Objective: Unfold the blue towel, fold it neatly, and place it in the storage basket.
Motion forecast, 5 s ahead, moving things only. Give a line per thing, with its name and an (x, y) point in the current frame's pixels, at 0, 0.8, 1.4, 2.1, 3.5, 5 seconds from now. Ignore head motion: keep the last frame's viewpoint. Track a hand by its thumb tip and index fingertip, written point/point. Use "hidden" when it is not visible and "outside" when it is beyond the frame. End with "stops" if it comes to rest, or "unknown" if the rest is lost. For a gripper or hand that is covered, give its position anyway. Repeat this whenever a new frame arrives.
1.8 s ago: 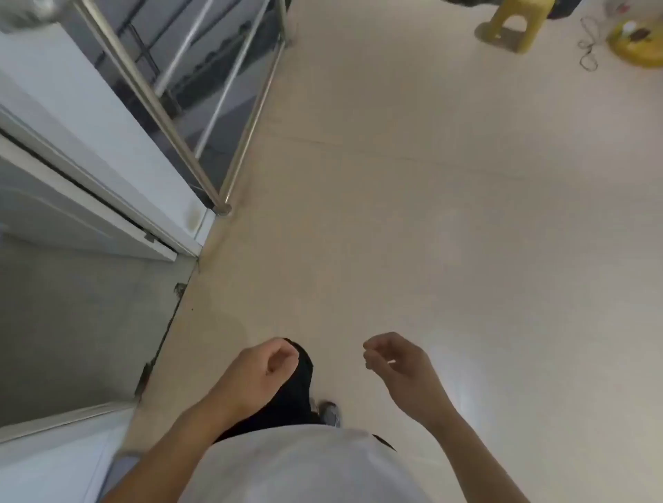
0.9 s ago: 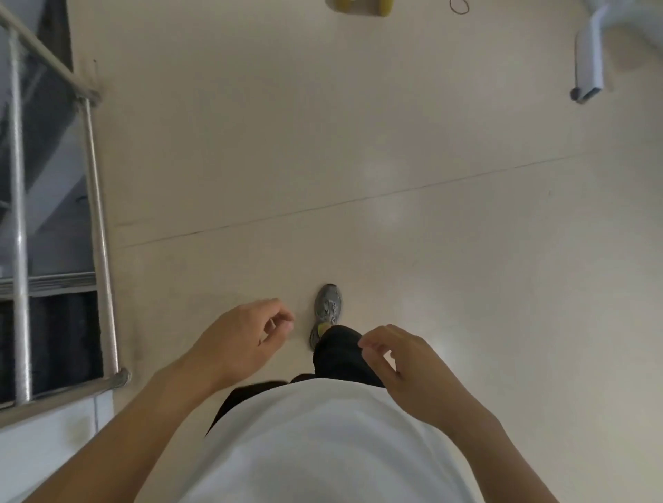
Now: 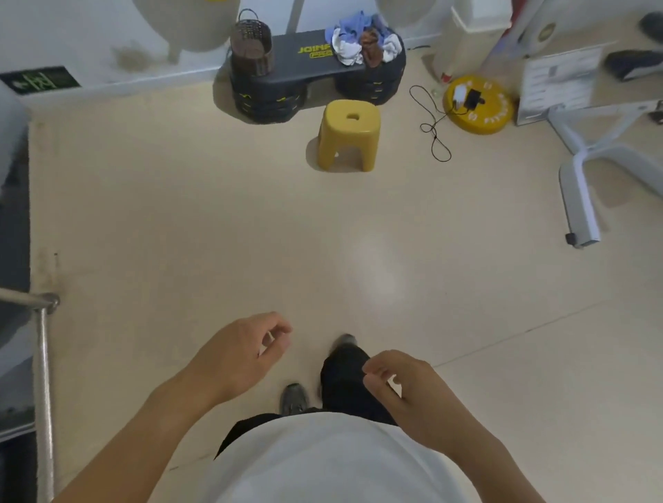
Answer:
blue towel: (351, 27) (351, 27) (351, 27) (351, 27) (346, 29) (324, 47)
left hand: (287, 337)/(291, 338) (256, 57)/(261, 60) outside outside (347, 35)/(341, 31) (324, 37)/(319, 37)
right hand: (367, 377)/(362, 377) (306, 30)/(305, 37) outside outside (350, 28)/(350, 29) (339, 34)/(339, 33)

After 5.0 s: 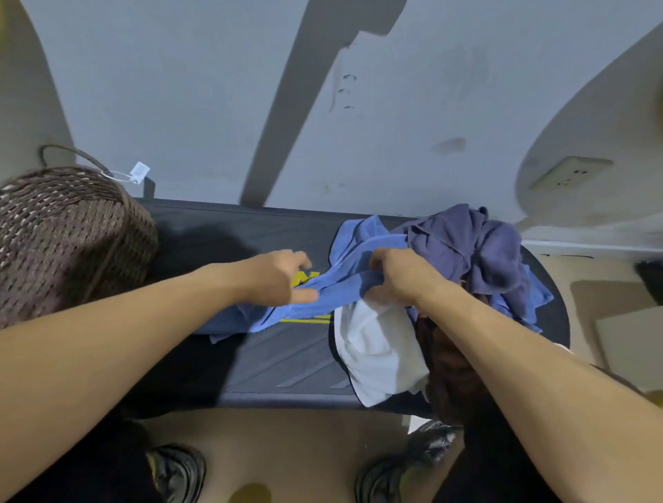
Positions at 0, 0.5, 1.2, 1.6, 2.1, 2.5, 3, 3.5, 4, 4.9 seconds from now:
blue towel: (316, 291) (305, 292) (283, 289) (306, 289) (291, 303) (272, 317) (276, 303) (285, 321) (276, 314) (287, 312)
white towel: (378, 351) (378, 351) (381, 337) (499, 290) (478, 320) stops
left hand: (313, 295)/(306, 267) (317, 280)/(309, 279) (286, 311)/(277, 300) (295, 316)/(271, 306) (260, 338)/(251, 324) (243, 343)/(230, 343) (219, 331)/(216, 299) (222, 302)/(205, 300) (282, 277)/(276, 263) (270, 247)/(263, 278)
right hand: (373, 289)/(374, 274) (345, 284)/(342, 261) (383, 290)/(376, 273) (510, 245)/(517, 236) (393, 257)/(400, 254) (334, 279)/(346, 279) (343, 268)/(338, 250) (377, 264)/(377, 263) (281, 302)/(290, 278) (279, 288)/(299, 283)

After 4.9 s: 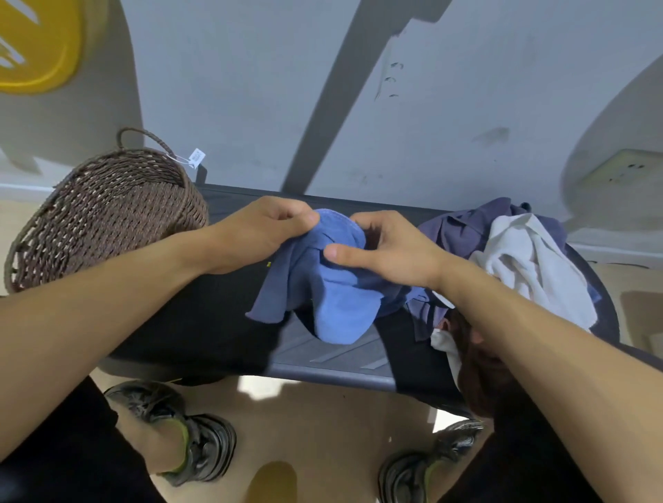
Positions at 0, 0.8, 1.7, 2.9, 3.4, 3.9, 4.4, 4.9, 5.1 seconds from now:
blue towel: (329, 280) (342, 251) (313, 250) (314, 288) (308, 275) (311, 268) (314, 268) (316, 282) (316, 282)
left hand: (317, 218)/(311, 244) (292, 213)/(283, 236) (257, 175)/(260, 184) (307, 273)/(311, 249) (246, 251)/(238, 244) (261, 209)/(248, 200) (278, 299)/(278, 261) (269, 294)/(273, 244) (291, 278)/(290, 263)
right hand: (324, 255)/(341, 254) (399, 178)/(409, 190) (387, 218)/(399, 224) (351, 249)/(365, 249) (372, 230)/(383, 229) (379, 214)/(391, 209) (342, 310)/(356, 307) (393, 334)/(413, 337) (366, 330)/(382, 314)

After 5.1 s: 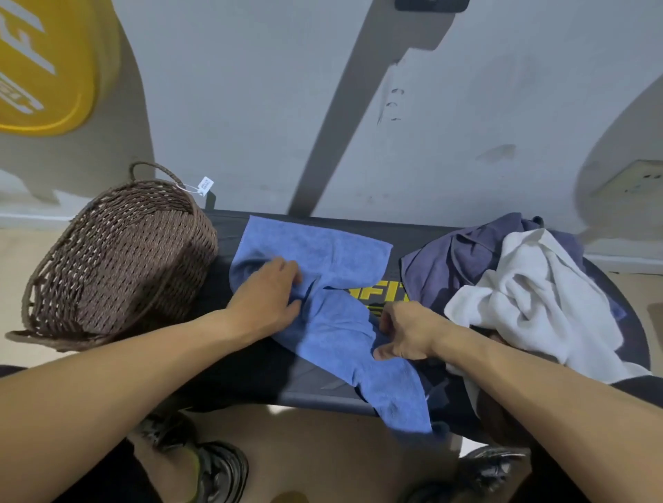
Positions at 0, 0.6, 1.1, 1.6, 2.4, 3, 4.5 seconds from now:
blue towel: (324, 306) (320, 303) (308, 309) (299, 312) (301, 306) (312, 333) (306, 298)
left hand: (299, 302)/(298, 287) (348, 373)/(340, 351) (327, 339)/(317, 350) (278, 313)/(263, 318) (330, 389)/(316, 345) (316, 308)/(308, 341) (244, 251)/(245, 246)
right hand: (377, 355)/(393, 337) (350, 367)/(346, 349) (333, 383)/(337, 372) (330, 394)/(334, 371) (304, 345)/(316, 339) (366, 309)/(354, 319) (375, 284)/(367, 267)

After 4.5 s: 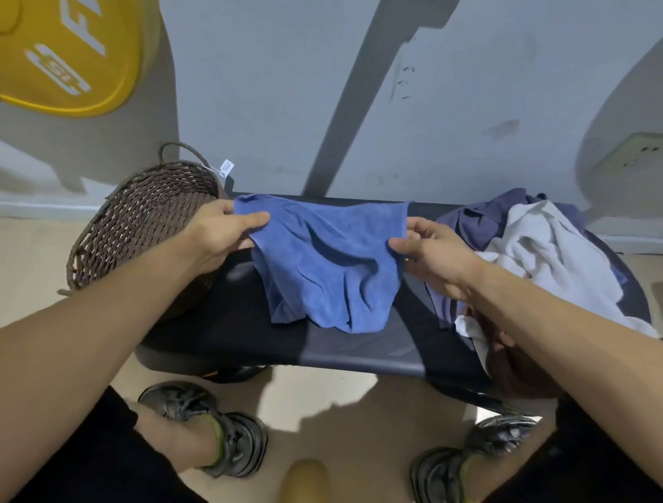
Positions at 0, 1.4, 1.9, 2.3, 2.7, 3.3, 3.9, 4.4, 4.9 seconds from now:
blue towel: (326, 261) (341, 265) (331, 291) (324, 294) (308, 291) (305, 296) (307, 291) (297, 290) (307, 278)
left hand: (269, 218)/(269, 215) (270, 261)/(273, 276) (267, 326)/(260, 333) (267, 330)/(253, 335) (247, 330)/(228, 332) (229, 337)/(216, 339) (223, 332)/(211, 346) (216, 326)/(200, 325) (319, 321)/(314, 291)
right hand: (390, 246)/(382, 232) (417, 269)/(422, 274) (405, 283)/(413, 286) (296, 239)/(295, 230) (274, 205)/(278, 204) (261, 217)/(271, 212) (257, 210)/(265, 212) (255, 202)/(267, 191) (378, 315)/(400, 324)

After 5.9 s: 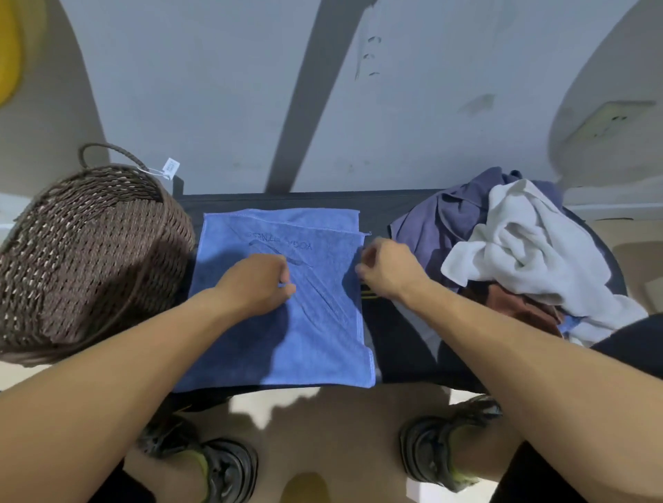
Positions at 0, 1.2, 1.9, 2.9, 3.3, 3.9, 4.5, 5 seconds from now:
blue towel: (283, 299) (278, 302) (287, 291) (291, 284) (291, 281) (292, 285) (284, 269) (300, 300)
left hand: (289, 285)/(283, 283) (239, 225)/(235, 214) (220, 227)/(209, 226) (226, 203)/(214, 197) (254, 253)/(245, 255) (206, 362)/(195, 366) (181, 323)/(183, 335) (207, 375)/(197, 388)
right hand: (362, 265)/(369, 265) (345, 218)/(351, 208) (366, 203)/(370, 202) (363, 199)/(369, 197) (367, 264)/(380, 268) (376, 350)/(387, 348) (379, 263)/(386, 260) (394, 349)/(403, 360)

